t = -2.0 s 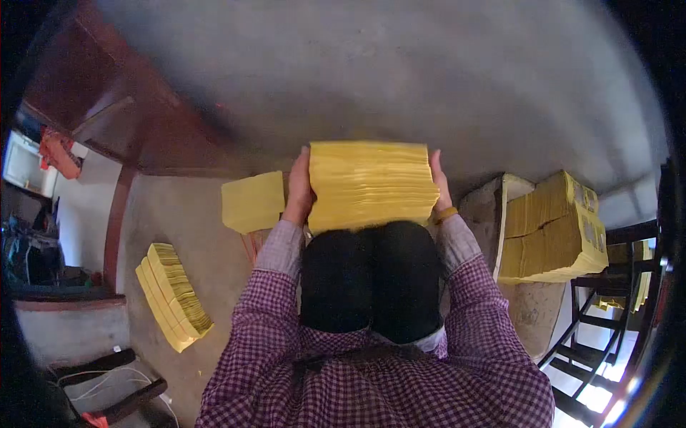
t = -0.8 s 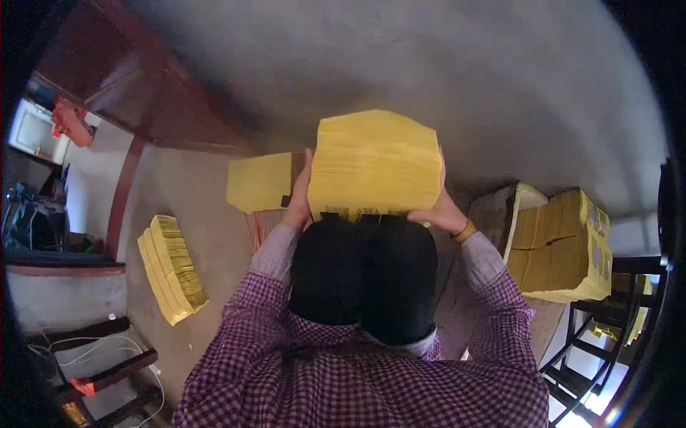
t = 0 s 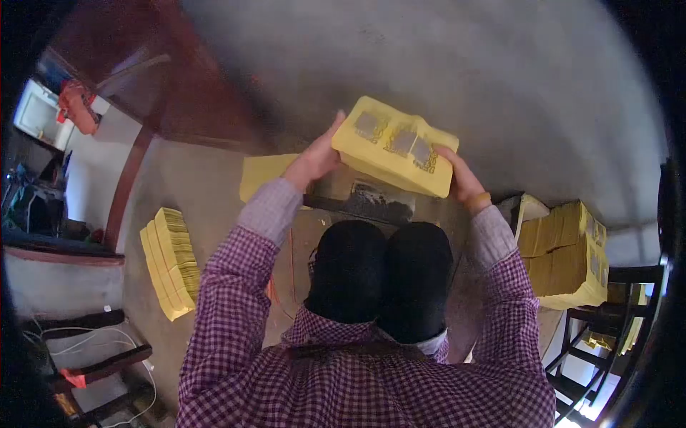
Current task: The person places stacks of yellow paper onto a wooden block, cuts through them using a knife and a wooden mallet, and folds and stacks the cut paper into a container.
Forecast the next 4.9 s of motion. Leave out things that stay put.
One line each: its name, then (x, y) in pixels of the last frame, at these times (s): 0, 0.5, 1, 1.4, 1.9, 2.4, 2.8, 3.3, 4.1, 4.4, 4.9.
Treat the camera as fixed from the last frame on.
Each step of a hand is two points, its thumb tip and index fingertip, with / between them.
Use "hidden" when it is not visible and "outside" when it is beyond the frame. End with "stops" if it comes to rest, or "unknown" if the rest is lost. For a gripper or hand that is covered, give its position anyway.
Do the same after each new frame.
stack of yellow paper with silver foil patches: (394, 148) (392, 140) (395, 135) (398, 135) (398, 136) (397, 135) (394, 159) (394, 162) (397, 137) stops
left hand: (341, 111)/(361, 123) (343, 115)/(362, 117) (370, 108)/(368, 113) (364, 104)/(369, 117) (360, 114)/(365, 118) (355, 113)/(362, 124) (347, 175)/(348, 140) (352, 175)/(346, 129) (355, 112)/(372, 120) (356, 116)/(367, 124) (352, 110)/(371, 120)
right hand: (440, 145)/(426, 145) (450, 129)/(430, 130) (452, 117)/(424, 123) (442, 126)/(425, 131) (435, 139)/(422, 143) (439, 135)/(423, 142) (422, 201)/(423, 169) (422, 194)/(422, 169) (445, 137)/(425, 137) (442, 138)/(426, 138) (448, 146)/(426, 148)

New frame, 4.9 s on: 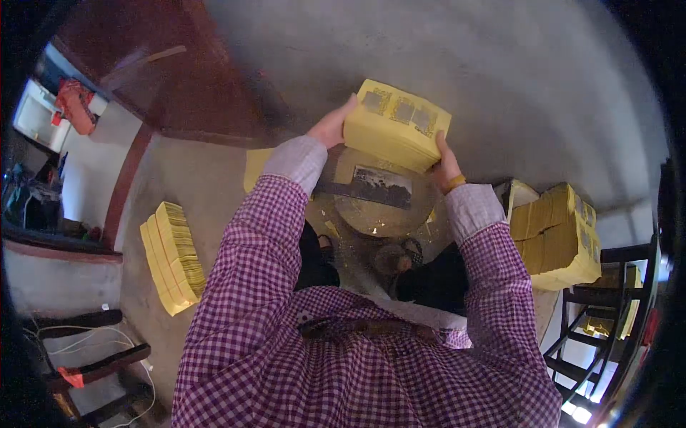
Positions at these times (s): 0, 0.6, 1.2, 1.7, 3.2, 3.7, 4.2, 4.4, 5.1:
metal cleaver: (375, 186) (375, 186) (378, 200) (380, 152) (384, 145) (385, 144) (382, 143) stops
wooden mallet: (392, 259) (392, 259) (392, 259) (392, 259) (402, 302) (555, 108) hidden (434, 145) (472, 91)
left hand: (357, 99)/(373, 109) (341, 102)/(342, 110) (346, 229)/(343, 210) (363, 192)/(357, 173) (366, 187)/(360, 189) (370, 183)/(362, 179) (367, 179)/(361, 179) stops
right hand: (442, 131)/(422, 134) (452, 128)/(436, 129) (409, 141)/(422, 116) (410, 146)/(424, 123) (403, 305)/(399, 309) (470, 172)/(492, 154) (565, 103)/(564, 105) (449, 208)/(451, 195) (482, 191)/(489, 183)

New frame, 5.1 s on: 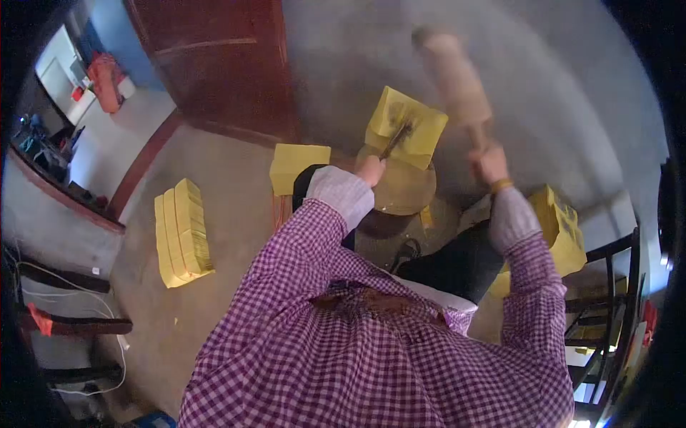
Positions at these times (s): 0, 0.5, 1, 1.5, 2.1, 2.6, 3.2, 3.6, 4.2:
metal cleaver: (394, 141) (394, 143) (391, 153) (394, 151) (389, 160) (390, 158) (375, 181) (389, 165) (383, 170)
wooden mallet: (459, 88) (440, 109) (424, 135) (436, 131) (416, 136) (452, 92) (400, 142) (358, 195) (422, 235)
left hand: (385, 160)/(378, 168) (386, 161)/(376, 164) (384, 176)/(373, 178) (384, 172)/(372, 179) (377, 168)/(369, 173) (382, 171)/(375, 176) (367, 213)/(365, 208) (367, 208)/(372, 203) (366, 158)/(365, 155)
right hand: (469, 154)/(474, 152) (450, 169)/(455, 166) (445, 196)/(451, 185) (431, 179)/(436, 166) (433, 189)/(434, 181) (437, 163)/(439, 162) (423, 201)/(427, 203) (397, 256)/(402, 243) (474, 271)/(485, 254)

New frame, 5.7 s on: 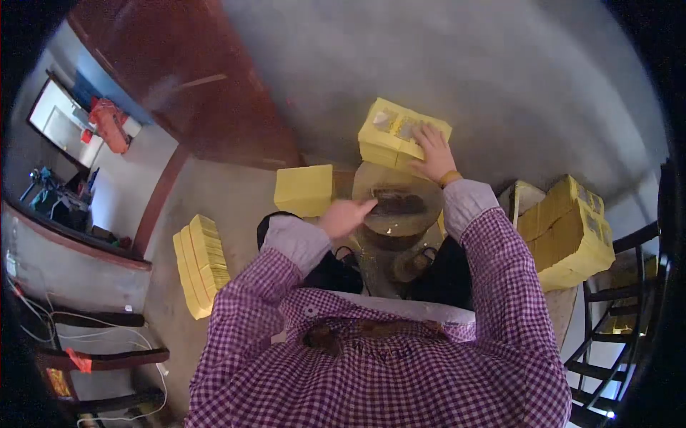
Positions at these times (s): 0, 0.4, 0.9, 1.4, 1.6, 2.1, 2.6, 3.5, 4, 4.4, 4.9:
stack of yellow paper with silver foil patches: (402, 136) (401, 136) (403, 137) (405, 137) (403, 134) (390, 134) (372, 162) (405, 139) stops
left hand: (357, 219)/(367, 199) (365, 194)/(365, 186) (392, 162)/(388, 162) (388, 133)/(386, 112) (385, 132)/(380, 112) (397, 126)/(412, 101) (362, 158)/(391, 129) (375, 129)/(382, 126) (367, 115)/(381, 124) (371, 114)/(385, 125) (365, 112)/(383, 119)
right hand: (413, 157)/(415, 129) (418, 140)/(428, 124) (445, 124)/(430, 134) (432, 133)/(422, 143) (427, 129)/(415, 137) (402, 145)/(426, 127) (390, 160)/(406, 124) (452, 139)/(425, 138) (445, 137)/(423, 138) (446, 137)/(426, 138) (444, 132)/(425, 137)

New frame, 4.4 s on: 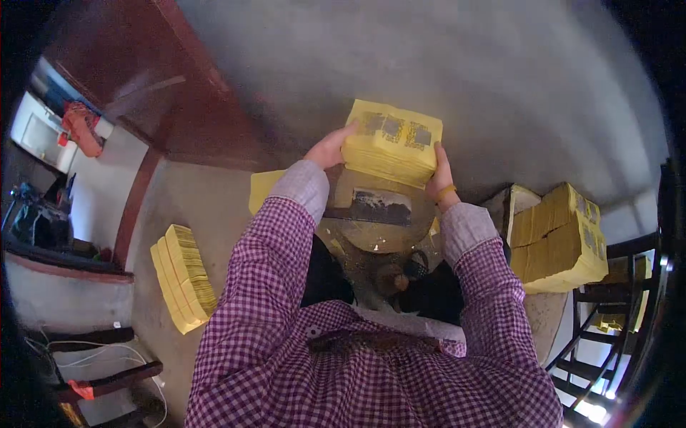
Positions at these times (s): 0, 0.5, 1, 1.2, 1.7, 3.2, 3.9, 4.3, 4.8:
metal cleaver: (375, 208) (375, 208) (375, 208) (375, 208) (376, 214) (379, 169) stops
wooden mallet: (390, 279) (390, 279) (390, 279) (390, 279) (390, 279) (390, 279) (390, 279) (393, 280) (402, 301)
left hand: (355, 118)/(370, 129) (348, 116)/(369, 122) (350, 125)/(370, 132) (332, 131)/(332, 136) (344, 235)/(346, 210) (363, 210)/(356, 202) (364, 201)/(355, 198) (365, 207)/(358, 208) (363, 205)/(356, 209)
right hand: (441, 143)/(418, 142) (440, 139)/(417, 142) (439, 141)/(414, 145) (448, 139)/(433, 141) (407, 166)/(415, 140) (405, 170)/(416, 145) (405, 168)/(416, 144) (387, 292)/(391, 279) (404, 316)/(400, 319)

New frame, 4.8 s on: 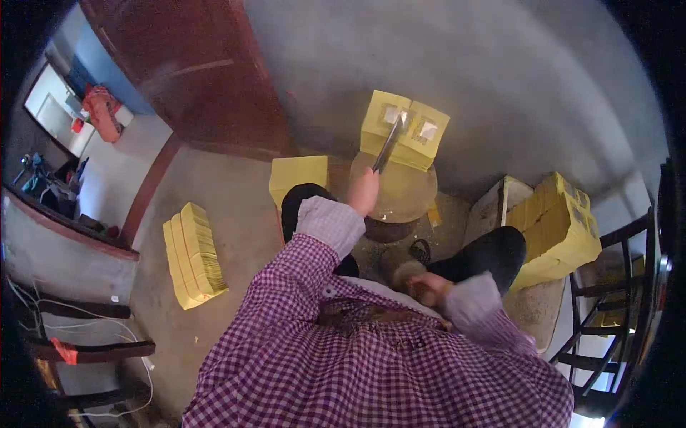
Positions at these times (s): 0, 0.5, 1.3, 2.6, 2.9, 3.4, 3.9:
metal cleaver: (389, 143) (393, 141) (391, 146) (391, 152) (392, 155) (388, 164) (386, 171)
wooden mallet: (407, 272) (458, 116) (455, 54) (538, 46) (425, 89) (413, 121) (402, 138)
left hand: (377, 172)/(371, 178) (380, 168)/(374, 175) (383, 168)/(380, 177) (385, 179)/(381, 184) (386, 178)/(381, 188) (384, 177)/(376, 183) (386, 184)/(378, 189)
right hand: (410, 280)/(406, 286) (438, 166)/(449, 150) (470, 131)/(482, 125) (448, 102)/(456, 97) (451, 166)/(457, 159) (437, 177)/(440, 170) (431, 195)/(433, 186)

